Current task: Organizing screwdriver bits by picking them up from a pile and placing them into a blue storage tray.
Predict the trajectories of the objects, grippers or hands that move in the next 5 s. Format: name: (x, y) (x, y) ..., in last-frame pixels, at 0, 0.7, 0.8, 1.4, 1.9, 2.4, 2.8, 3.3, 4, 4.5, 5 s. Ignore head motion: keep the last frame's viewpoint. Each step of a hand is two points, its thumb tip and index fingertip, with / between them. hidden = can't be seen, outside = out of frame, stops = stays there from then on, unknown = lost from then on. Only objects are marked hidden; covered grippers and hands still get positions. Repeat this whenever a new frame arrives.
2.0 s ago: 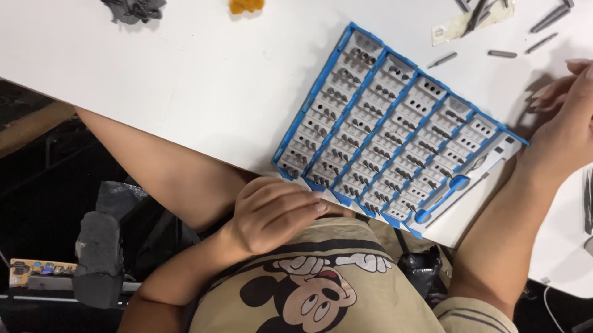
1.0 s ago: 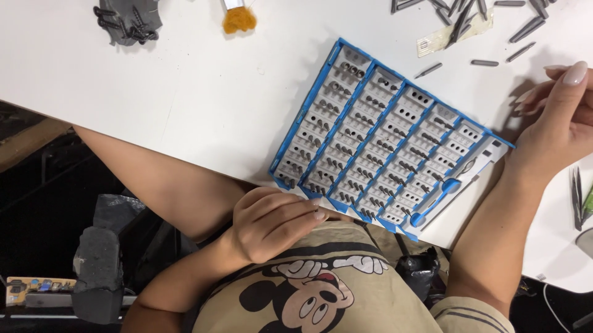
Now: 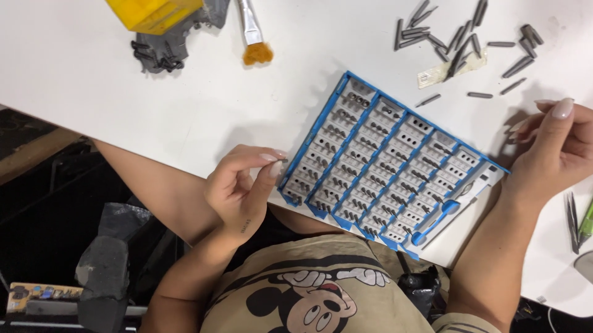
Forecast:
slim pointed steel screwdriver bit: (284, 161) (287, 159) (288, 158) (314, 138) (404, 47) (414, 33) (416, 39) hidden hidden hidden (371, 41)
left hand: (274, 165)/(269, 163) (279, 160)/(274, 149) (280, 162)/(276, 148) (313, 141)/(310, 130) (397, 50)/(410, 41) (404, 39)/(410, 25) (409, 43)/(411, 34) (426, 36)/(426, 37) (418, 25)/(425, 25) unknown
right hand: (569, 104)/(547, 117) (569, 99)/(545, 113) (568, 98)/(546, 113) (569, 98)/(547, 112) (562, 101)/(541, 109) (557, 100)/(535, 103) (557, 103)/(535, 107) (561, 101)/(537, 110) (561, 96)/(537, 108) stops

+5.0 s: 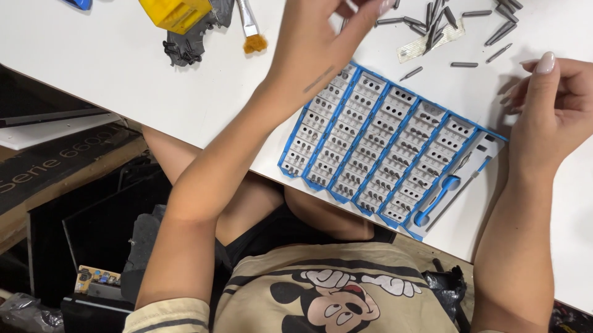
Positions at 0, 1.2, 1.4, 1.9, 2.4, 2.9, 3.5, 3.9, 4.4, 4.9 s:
grey steel screwdriver bit: hidden hidden hidden (412, 25) (412, 25) (419, 26) (430, 27) (430, 81) (415, 116) (310, 142)
right hand: (552, 58)/(534, 74) (545, 71)/(522, 75) (549, 68)/(523, 76) (538, 62)/(523, 78) (537, 63)/(519, 77) (536, 62)/(517, 76) (535, 61)/(517, 74) (535, 61)/(516, 76) (534, 62)/(516, 77) (537, 63)/(523, 79)

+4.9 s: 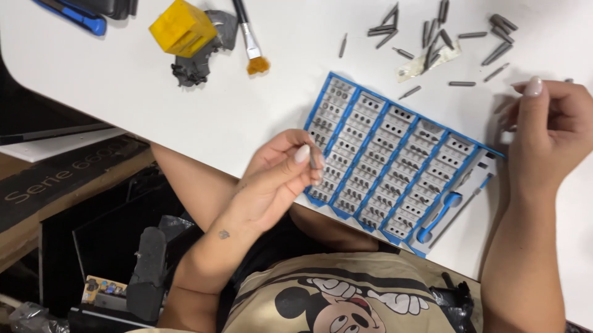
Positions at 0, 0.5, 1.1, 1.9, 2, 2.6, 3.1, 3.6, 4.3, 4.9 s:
grey steel screwdriver bit: (312, 158) (320, 171) (327, 191) (306, 163) (305, 161) (304, 152) (303, 137) (306, 134) (317, 128) (306, 131)
left hand: (306, 156)/(313, 147) (311, 174)/(303, 169) (318, 195)/(314, 189) (313, 167)/(292, 155) (312, 164)/(291, 153) (307, 156)/(292, 148) (296, 143)/(297, 139) (298, 137)/(302, 135) (309, 128)/(313, 127) (300, 133)/(302, 129)
right hand: (537, 79)/(524, 94) (539, 82)/(525, 95) (537, 82)/(521, 94) (539, 87)/(517, 96) (537, 88)/(515, 96) (534, 89)/(515, 96) (539, 103)/(524, 102) (540, 102)/(523, 106) (539, 101)/(523, 104) (539, 94)/(517, 101)

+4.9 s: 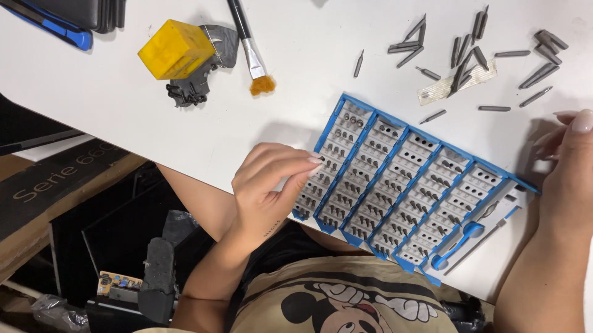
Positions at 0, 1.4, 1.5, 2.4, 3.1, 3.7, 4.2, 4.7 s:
fine-tipped steel screwdriver bit: (429, 73) (429, 73) (429, 73) (429, 73) (447, 75) (474, 215) (476, 261) (490, 265)
left hand: (312, 165)/(315, 163) (295, 165)/(325, 165) (301, 163)/(326, 163) (396, 67)/(407, 55) (444, 77)/(442, 74) (458, 223)/(475, 198) (453, 256)/(468, 234) (458, 250)/(485, 265)

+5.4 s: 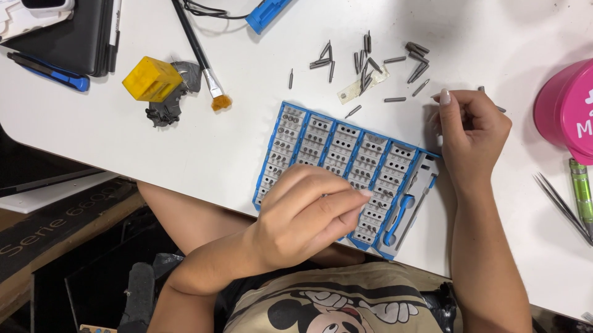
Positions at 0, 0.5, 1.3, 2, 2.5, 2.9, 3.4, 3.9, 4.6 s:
fine-tipped steel screwdriver bit: (365, 199) (370, 200) (372, 209) (377, 202) (390, 206) (395, 205) hidden hidden hidden
left hand: (359, 193)/(364, 194) (375, 207)/(366, 196) (370, 220)/(368, 216) (378, 213)/(373, 214) (387, 215)/(388, 214) (393, 214)/(394, 213) (387, 206)/(392, 209) (391, 209)/(395, 209) (388, 203)/(392, 209)
right hand: (446, 93)/(438, 104) (445, 95)/(436, 104) (446, 95)/(444, 123) (445, 94)/(442, 123) (446, 95)/(442, 122) (446, 96)/(442, 122) (446, 94)/(441, 123) (445, 95)/(443, 122) (445, 94)/(437, 106)

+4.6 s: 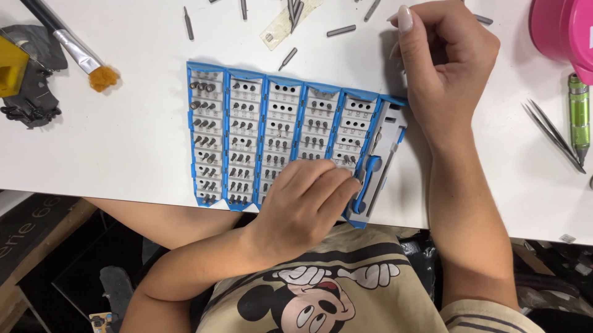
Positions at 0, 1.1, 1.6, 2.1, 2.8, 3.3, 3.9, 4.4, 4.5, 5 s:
slim pointed steel screwdriver bit: (188, 24) (188, 24) (188, 24) (190, 22) (192, 19) (196, 29) (246, 95) (304, 171) (308, 185) (298, 205)
left hand: (348, 177)/(354, 184) (353, 123)/(357, 151) (353, 117)/(355, 145) (247, 16)/(224, 3) (188, 32)/(186, 22) (186, 37)/(184, 29) (199, 34)/(195, 26) (296, 194)/(305, 161) (298, 211)/(309, 174) (289, 216)/(314, 183)
right hand: (409, 12)/(400, 31) (406, 12)/(400, 32) (403, 9)/(394, 25) (405, 9)/(396, 14) (407, 7)/(394, 14) (405, 6)/(394, 15) (407, 7)/(395, 16) (405, 15)/(396, 24) stops

